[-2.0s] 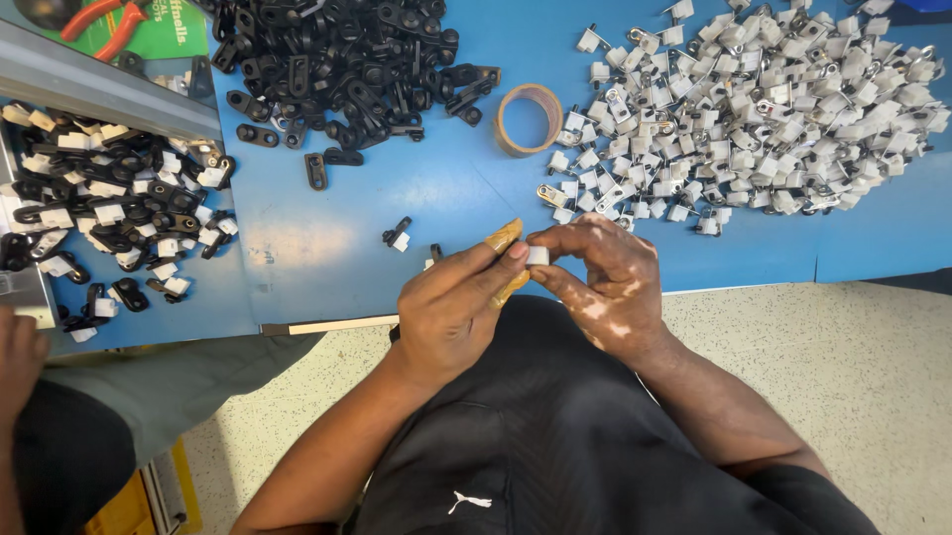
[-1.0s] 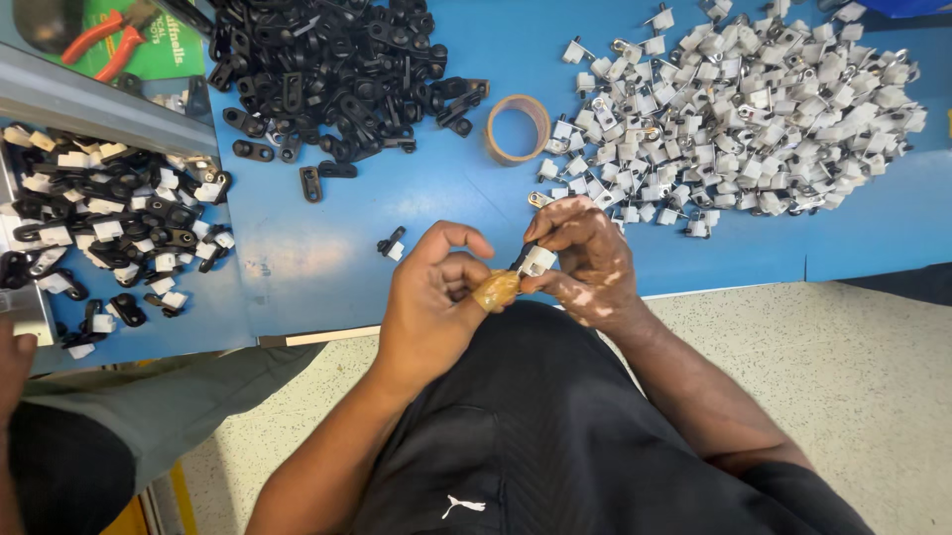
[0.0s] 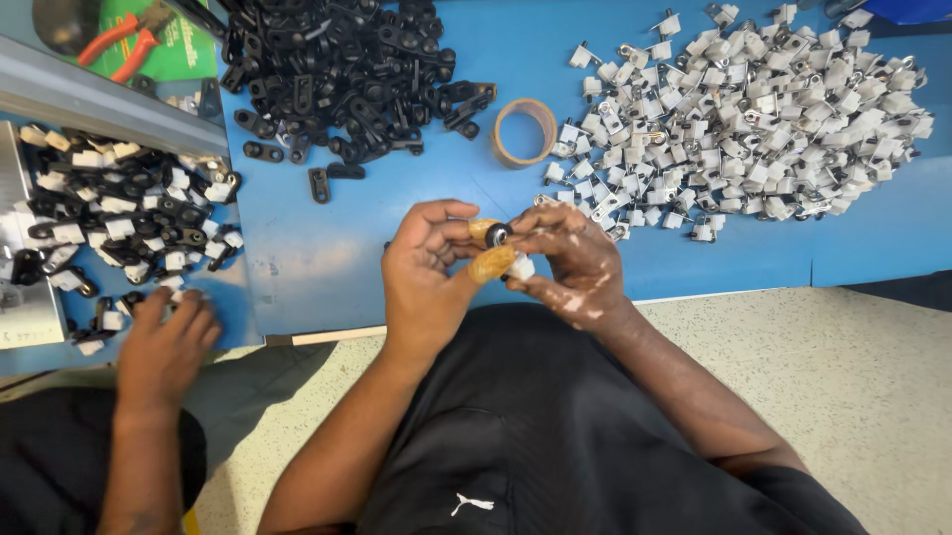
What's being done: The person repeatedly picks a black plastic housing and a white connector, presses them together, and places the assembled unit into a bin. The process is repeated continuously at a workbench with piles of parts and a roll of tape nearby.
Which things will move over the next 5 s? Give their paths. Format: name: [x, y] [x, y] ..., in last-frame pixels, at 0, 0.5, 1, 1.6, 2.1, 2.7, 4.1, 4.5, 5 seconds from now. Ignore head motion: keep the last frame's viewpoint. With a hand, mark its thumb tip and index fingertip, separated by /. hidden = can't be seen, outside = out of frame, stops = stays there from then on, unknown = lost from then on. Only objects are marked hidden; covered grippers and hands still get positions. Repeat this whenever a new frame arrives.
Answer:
black plastic housing: [498, 236] [496, 257] [495, 263] [478, 267] [445, 252] [455, 246] stops
white connector: [521, 267] [503, 282] [500, 287] [485, 282] [468, 269] [450, 257] stops
black plastic housing: [318, 184] [318, 184] [318, 184] [318, 184] [318, 184] [313, 178] [502, 251] [514, 245] [552, 289]
white connector: [547, 204] [547, 204] [547, 204] [547, 204] [548, 206] [535, 306] [523, 240] [536, 244] [558, 271]
left hand: [495, 250]/[472, 213] [483, 269]/[465, 243] [480, 292]/[462, 257] [458, 264]/[469, 236] [447, 269]/[436, 248] [340, 194]/[313, 169] [492, 268]/[490, 235] [509, 263]/[508, 232] [541, 265]/[548, 285]
right hand: [515, 281]/[517, 244] [493, 308]/[507, 267] [483, 310]/[500, 270] [480, 305]/[490, 270] [543, 216]/[556, 190] [557, 315]/[535, 307] [523, 253]/[529, 225] [531, 262]/[541, 235] [579, 282]/[572, 273]

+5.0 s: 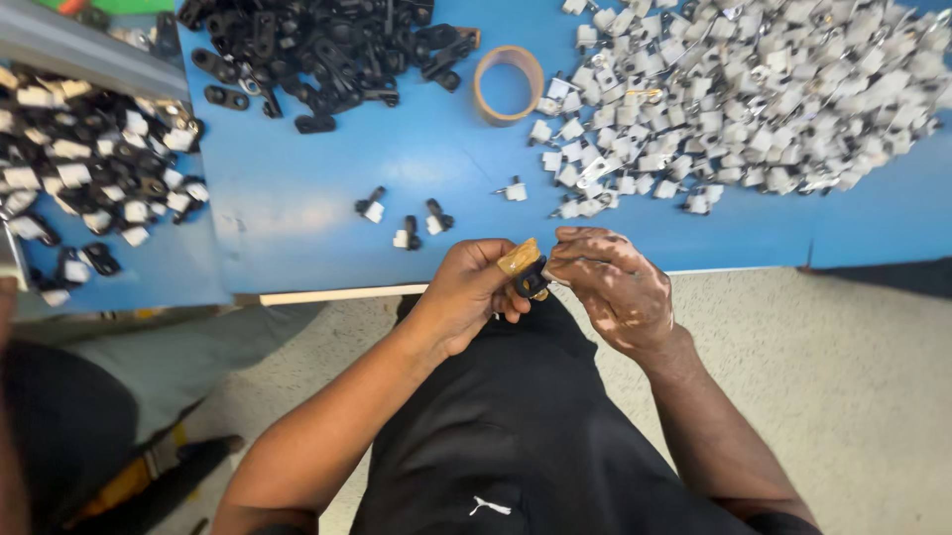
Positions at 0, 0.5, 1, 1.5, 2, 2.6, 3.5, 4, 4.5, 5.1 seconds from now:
black plastic housing: [531, 279] [537, 293] [534, 299] [536, 266] [479, 242] [524, 221] [526, 221] [449, 209] [520, 233] [479, 251]
white connector: [538, 259] [561, 289] [557, 275] [552, 260] [493, 241] [543, 228] [580, 236] [460, 250] [531, 275] [488, 284]
left hand: [523, 249]/[531, 270] [522, 258]/[542, 271] [525, 281]/[542, 273] [524, 282]/[529, 246] [467, 248]/[471, 207] [507, 238]/[503, 204] [482, 252]/[494, 205] [422, 230]/[394, 160] [506, 262]/[472, 200] [447, 287]/[434, 231]
right hand: [562, 271]/[554, 263] [561, 285]/[557, 280] [567, 301]/[578, 299] [547, 270]/[558, 233] [484, 261]/[497, 215] [531, 246]/[566, 199] [526, 251]/[551, 221] [436, 269]/[445, 216] [521, 317]/[528, 254] [466, 321]/[481, 259]

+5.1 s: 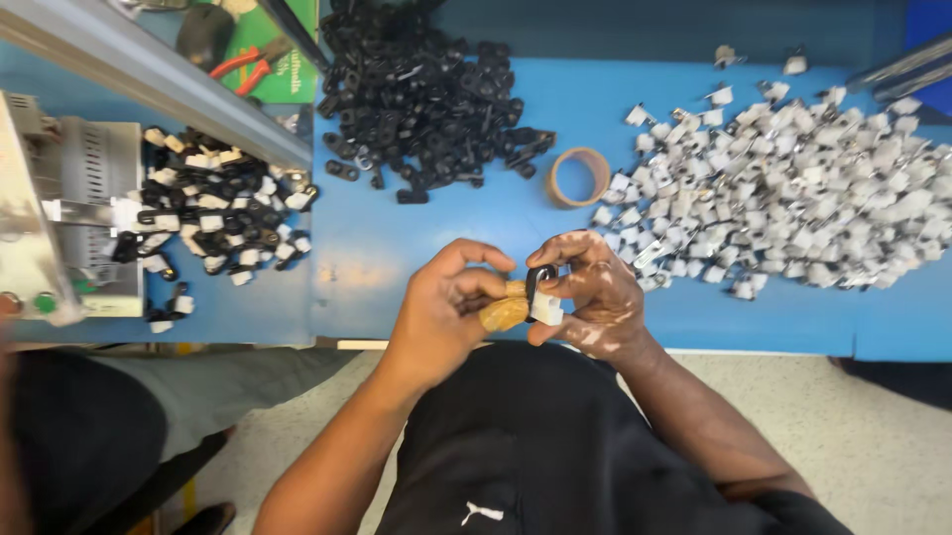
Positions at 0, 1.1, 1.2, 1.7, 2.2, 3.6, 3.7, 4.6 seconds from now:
black plastic housing: [538, 282] [497, 285] stops
white connector: [546, 309] [491, 295] stops
black plastic housing: [412, 196] [390, 214] [392, 230] [478, 236] [461, 273] [472, 314] [473, 316] [516, 358]
white connector: hidden [563, 279] [569, 281] [589, 267] [562, 261] [509, 308] [513, 307] hidden
left hand: [515, 306]/[507, 260] [404, 227]/[393, 207] [407, 227]/[396, 213] [469, 251]/[468, 230] [447, 259]/[468, 248] [474, 311]/[485, 288] [481, 318]/[488, 289] [525, 359]/[514, 320]
right hand: [530, 334]/[547, 282] [565, 293]/[566, 276] [571, 288]/[568, 272] [594, 265]/[594, 253] [555, 285]/[554, 249] [519, 314]/[508, 292] [523, 317]/[512, 294] [573, 348]/[560, 335]

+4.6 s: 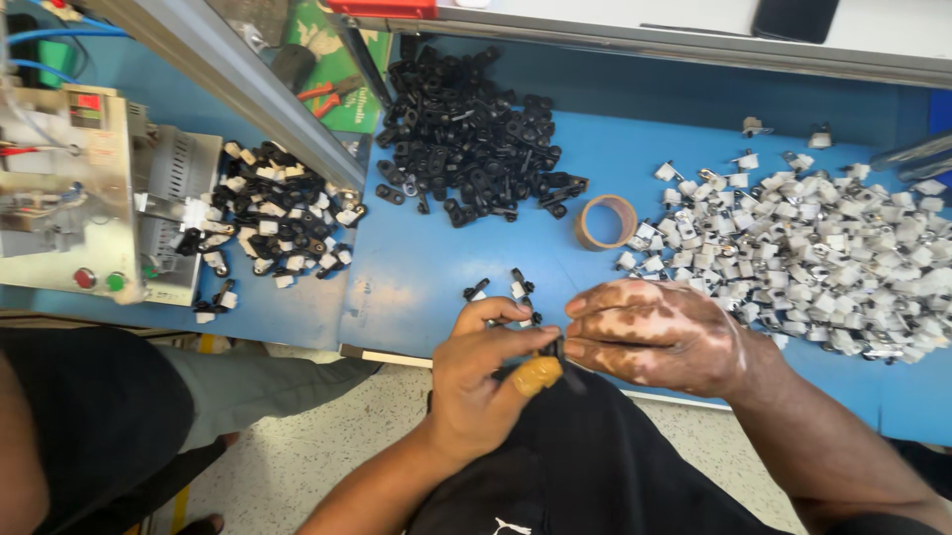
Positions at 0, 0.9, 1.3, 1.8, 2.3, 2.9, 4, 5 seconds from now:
black plastic housing: [556, 351] [563, 348] [594, 329] [603, 337] [594, 334] [563, 328] [550, 305] [490, 290]
white connector: hidden [581, 345] [607, 348] [623, 339] [633, 345] [574, 356] [549, 325] [489, 298]
left hand: [553, 371]/[545, 333] [563, 368]/[563, 321] [578, 371]/[565, 304] [574, 370]/[588, 296] [583, 357]/[577, 291] [538, 328]/[547, 291] [528, 317]/[537, 288] [429, 227]/[421, 206]
right hand: [598, 365]/[587, 350] [580, 366]/[587, 323] [596, 378]/[615, 334] [618, 376]/[631, 337] [595, 364]/[604, 344] [568, 364]/[582, 330] [539, 338]/[556, 310] [593, 290]/[597, 279]

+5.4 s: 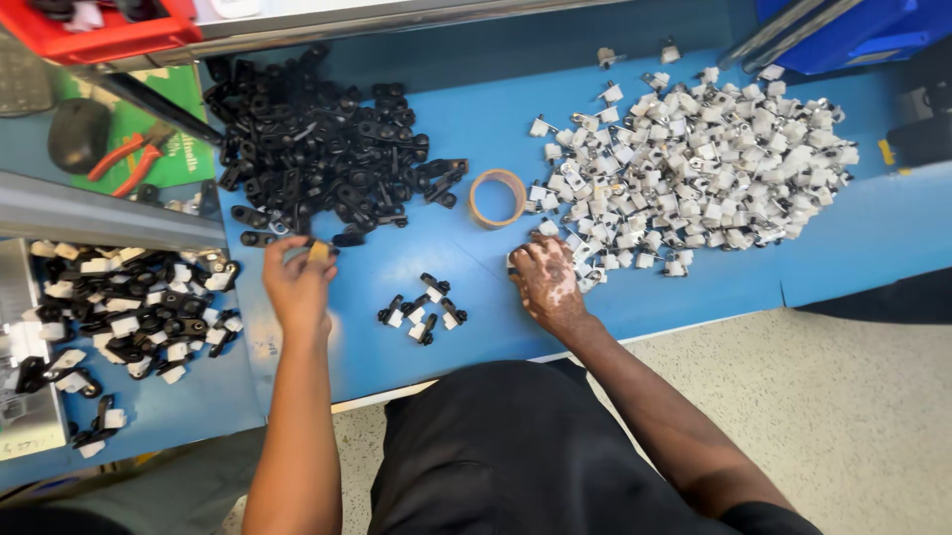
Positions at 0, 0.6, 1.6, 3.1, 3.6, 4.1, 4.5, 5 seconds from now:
black plastic housing: [317, 250] [423, 306] [466, 343] [496, 319] [506, 341] [494, 354] [491, 337] [480, 346]
white connector: [515, 259] [488, 300] [483, 332] [509, 339] [520, 353] [533, 351] [533, 334] [494, 369]
left hand: [322, 251]/[303, 238] [408, 308]/[422, 287] [471, 340]/[486, 310] [488, 348]/[475, 302] [500, 370]/[487, 323] [480, 364]/[475, 335] [470, 363]/[453, 325] [464, 358]/[452, 323]
right hand: [513, 275]/[512, 257] [492, 317]/[490, 285] [493, 336]/[492, 325] [507, 367]/[510, 324] [516, 379]/[523, 338] [508, 372]/[515, 345] [501, 358]/[505, 333] [491, 392]/[504, 350]

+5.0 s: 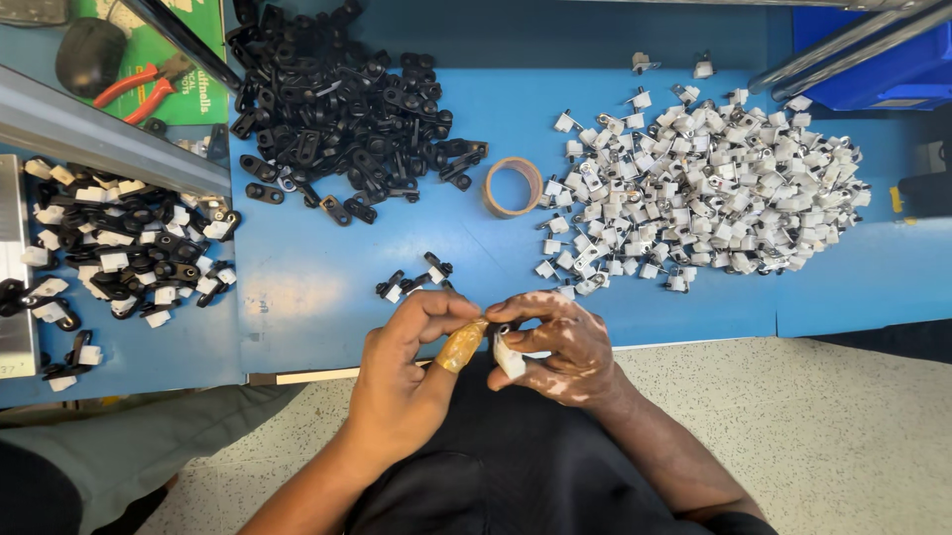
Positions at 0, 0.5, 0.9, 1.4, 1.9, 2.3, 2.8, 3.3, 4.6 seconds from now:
black plastic housing: [497, 333] [506, 324] [526, 318] [511, 311] [384, 283] [372, 265] stops
white connector: [510, 358] [509, 353] [533, 343] [522, 332] [379, 283] [372, 266] stops
black plastic housing: [336, 211] [336, 211] [336, 211] [336, 211] [336, 211] [335, 214] [472, 307] [474, 329] [505, 322]
white connector: [544, 269] [544, 269] [544, 269] [544, 269] [562, 247] [557, 267] [497, 301] [497, 322] [518, 330]
left hand: [472, 344]/[466, 307] [488, 344]/[476, 299] [479, 341]/[475, 306] [491, 328]/[489, 297] [396, 290]/[380, 270] [347, 225]/[328, 203] [462, 310]/[468, 285] [468, 313]/[478, 318] [488, 336]/[491, 303]
right hand: [494, 382]/[513, 342] [482, 379]/[515, 332] [492, 376]/[527, 326] [489, 360]/[501, 321] [564, 277]/[556, 260] [552, 277]/[560, 266] [496, 314]/[501, 290] [501, 325]/[497, 312] [510, 356]/[526, 320]

